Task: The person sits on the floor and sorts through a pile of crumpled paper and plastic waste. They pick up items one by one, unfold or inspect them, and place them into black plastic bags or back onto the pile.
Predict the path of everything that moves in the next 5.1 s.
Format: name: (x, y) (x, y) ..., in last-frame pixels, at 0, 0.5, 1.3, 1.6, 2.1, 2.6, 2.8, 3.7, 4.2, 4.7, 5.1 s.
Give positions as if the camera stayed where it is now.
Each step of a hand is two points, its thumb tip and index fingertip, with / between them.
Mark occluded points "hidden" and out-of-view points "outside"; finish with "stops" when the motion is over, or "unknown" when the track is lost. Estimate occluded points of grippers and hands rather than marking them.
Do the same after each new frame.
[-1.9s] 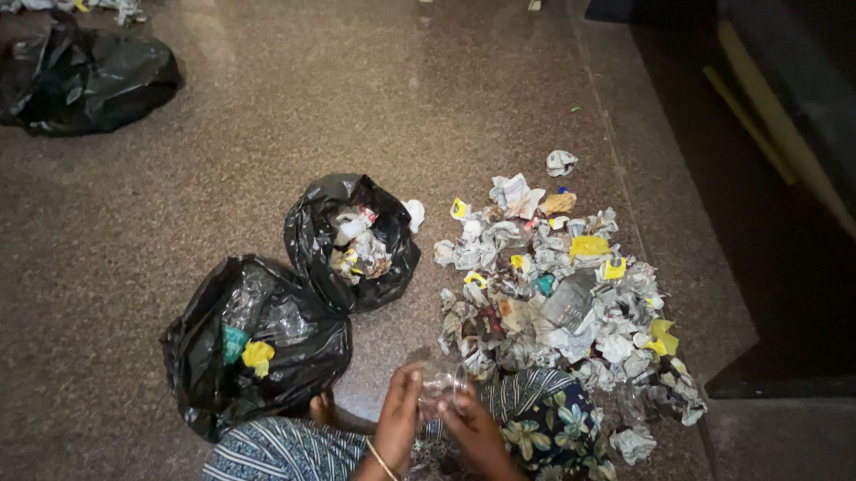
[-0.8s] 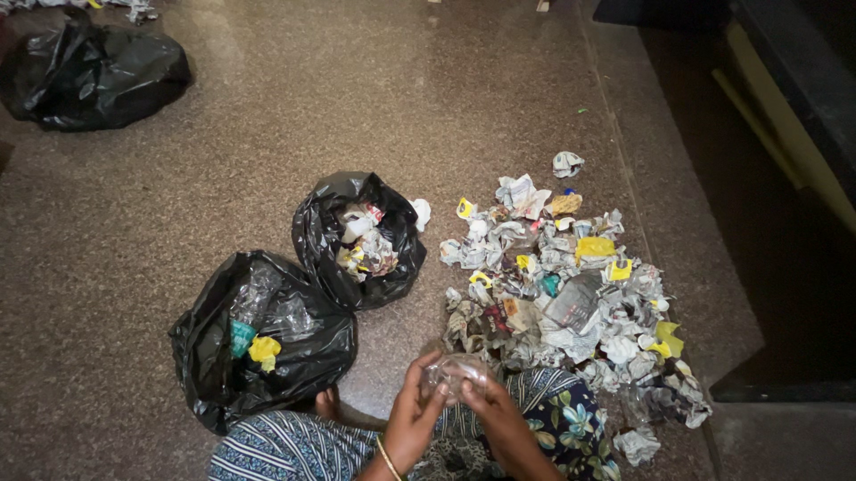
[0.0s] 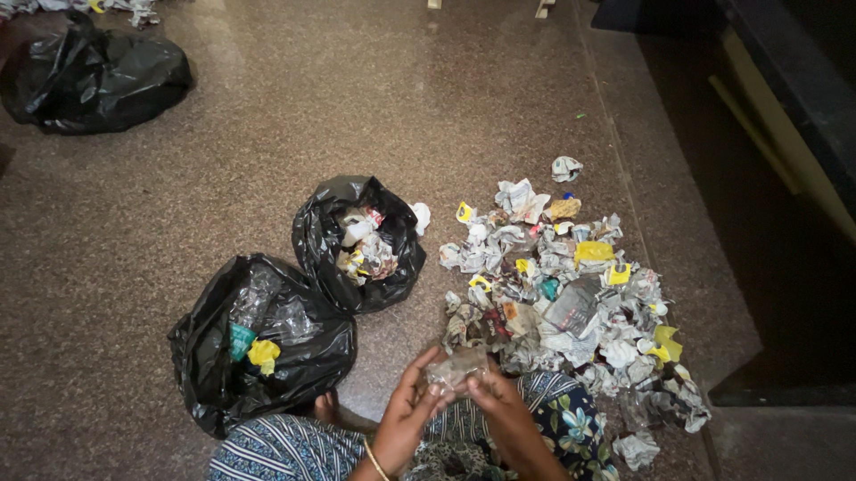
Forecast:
clear plastic cup: (456, 373) (460, 374) (450, 386) (449, 391) (456, 392) (460, 403) (456, 405) (437, 394) (439, 387) (448, 391) (449, 386)
left hand: (438, 388)/(436, 348) (444, 395)/(438, 359) (439, 387)/(437, 384) (437, 389)/(433, 386) (446, 395)/(443, 396) (470, 433)/(460, 373) (463, 426)/(457, 387) (448, 402)/(437, 371) (436, 404)/(427, 372) (431, 394)/(431, 388) (435, 390)/(432, 372)
right hand: (469, 382)/(459, 391) (467, 392)/(490, 328) (457, 411)/(465, 359) (464, 412)/(463, 359) (472, 403)/(473, 378) (480, 399)/(482, 394) (475, 400)/(479, 398) (456, 411)/(450, 387) (468, 397)/(464, 385) (473, 392)/(467, 376) (475, 382)/(473, 385)

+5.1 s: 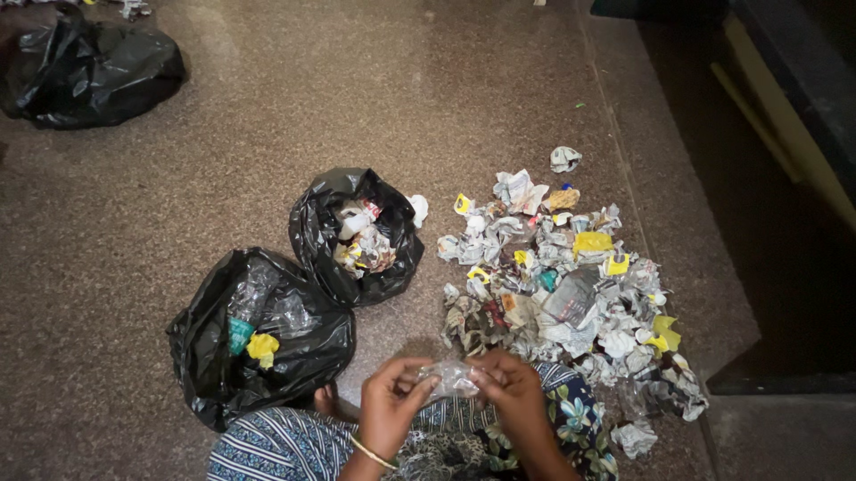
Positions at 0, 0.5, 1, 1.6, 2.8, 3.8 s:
left hand: (436, 382)/(432, 364) (450, 387)/(447, 368) (440, 380)/(439, 375) (442, 385)/(442, 377) (447, 399)/(446, 384) (443, 406)/(434, 371)
right hand: (475, 374)/(474, 377) (475, 378)/(472, 371) (457, 397)/(454, 347) (458, 396)/(460, 344) (470, 390)/(468, 372) (451, 406)/(459, 349)

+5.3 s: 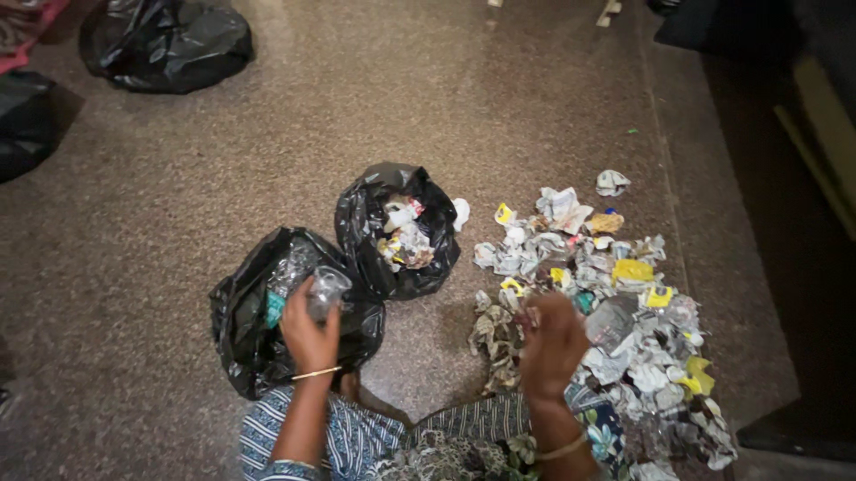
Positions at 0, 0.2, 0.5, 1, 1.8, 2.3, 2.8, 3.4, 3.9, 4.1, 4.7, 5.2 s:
clear plastic cup: (325, 291) (340, 301) (356, 324) (360, 322) (293, 277) (298, 270) (304, 263) stops
white and purple newspaper piece: (541, 326) (541, 326) (541, 326) (541, 326) (541, 326) (541, 326) (541, 326) (541, 326) (541, 326) (540, 325) (463, 344) (440, 348)
left hand: (336, 303)/(311, 281) (346, 317)/(325, 289) (374, 353)/(373, 337) (359, 328)/(355, 319) (306, 291)/(285, 265) (334, 249)/(317, 206) (486, 360)/(484, 369) (425, 358)/(413, 310) (419, 360)/(408, 309) (424, 364)/(410, 312) (429, 348)/(426, 328) (429, 357)/(424, 323)
right hand: (539, 303)/(530, 307) (445, 420)/(463, 415) (422, 439)/(429, 440) (449, 409)/(449, 403) (453, 404)/(452, 380) (452, 404)/(450, 380) (455, 401)/(453, 378) (521, 362)/(532, 338) (525, 353)/(538, 331) (521, 350)/(539, 329) (485, 402)/(452, 374) (481, 383)/(465, 358)

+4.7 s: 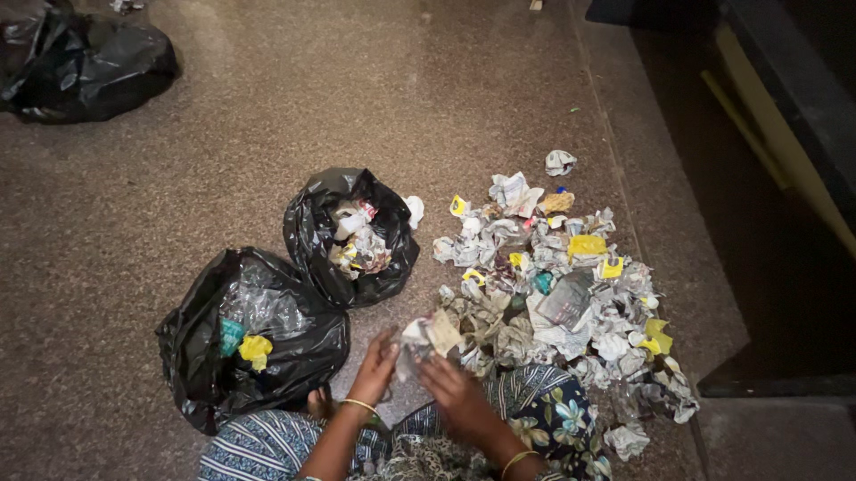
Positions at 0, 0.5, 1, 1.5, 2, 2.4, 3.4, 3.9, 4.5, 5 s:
white and purple newspaper piece: (428, 341) (405, 348) (416, 356) (423, 370) (427, 371) (440, 364) (454, 347) (448, 355) (447, 364) (435, 366)
left hand: (395, 349)/(391, 330) (397, 359)/(388, 325) (405, 367)/(398, 330) (413, 374)/(407, 342) (397, 364)/(393, 337) (414, 312)/(380, 275) (463, 388)/(472, 376) (425, 292)/(386, 275) (423, 385)/(433, 372) (408, 369)/(407, 353)
right hand: (455, 395)/(419, 373) (448, 377)/(430, 354) (444, 362)/(450, 329) (437, 375)/(438, 355) (444, 373)/(447, 357) (446, 365)/(451, 349) (458, 353)/(467, 341) (458, 351)/(457, 344) (451, 364)/(446, 359) (448, 365)/(445, 351)

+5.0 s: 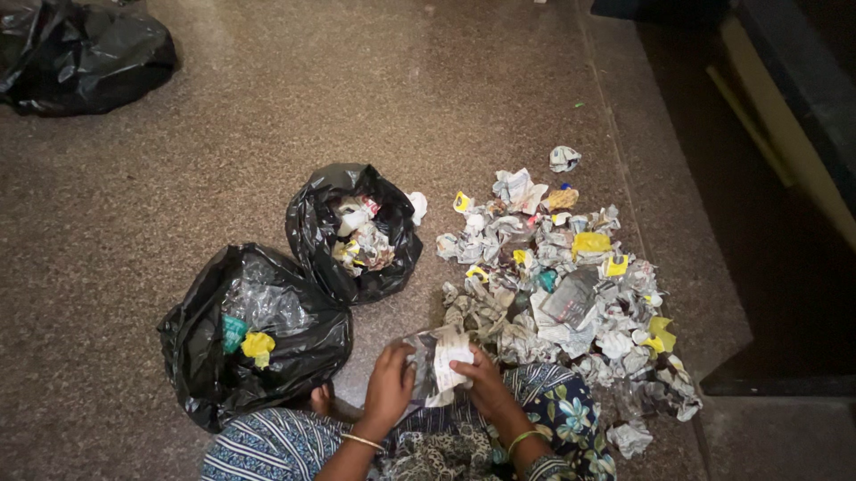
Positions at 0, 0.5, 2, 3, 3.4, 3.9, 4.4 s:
white and purple newspaper piece: (439, 365) (434, 363) (416, 331) (432, 340) (437, 337) (442, 337) (424, 386)
left hand: (412, 367)/(411, 351) (419, 367)/(407, 339) (365, 332)/(377, 331) (364, 332)/(366, 335) (363, 332)/(367, 333) (355, 331)/(361, 329) (362, 328)/(368, 323)
right hand: (452, 364)/(449, 349) (445, 375)/(444, 362) (488, 335)/(484, 337) (510, 326)/(509, 323) (514, 326)/(513, 323) (518, 324)/(516, 320) (486, 333)/(482, 330)

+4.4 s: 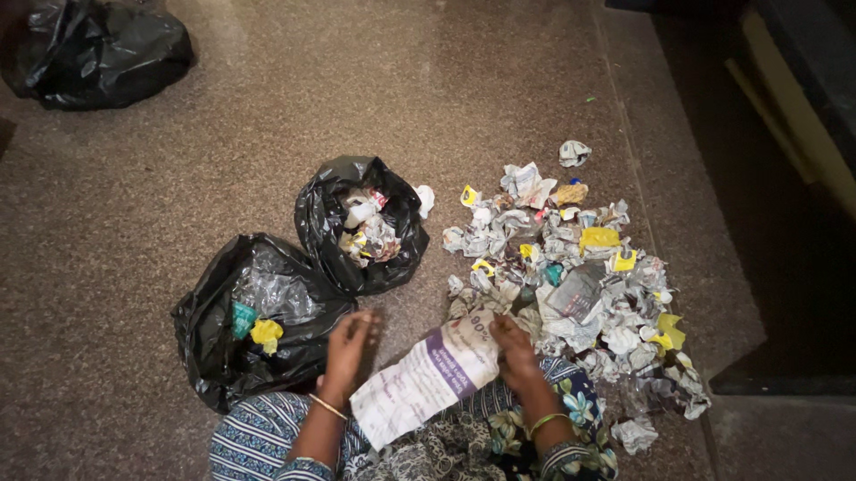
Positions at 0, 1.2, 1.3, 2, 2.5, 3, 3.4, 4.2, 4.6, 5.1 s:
white and purple newspaper piece: (428, 377) (423, 356) (424, 356) (429, 373) (435, 373) (434, 334) (422, 343) (436, 362) (436, 363) (431, 367)
left hand: (368, 319)/(373, 314) (404, 340)/(414, 330) (405, 339)/(415, 332) (403, 346)/(407, 345) (417, 366)/(420, 341) (427, 377)/(420, 337) (413, 354)/(412, 335) (410, 355)/(416, 344) (408, 357)/(419, 339) (418, 370)/(424, 345)
right hand: (490, 325)/(486, 323) (442, 357)/(436, 355) (444, 355)/(439, 353) (458, 354)/(449, 344) (452, 354)/(447, 340) (455, 349)/(452, 348) (438, 365)/(437, 346) (449, 354)/(445, 340) (449, 360)/(439, 349) (442, 356)/(435, 349)

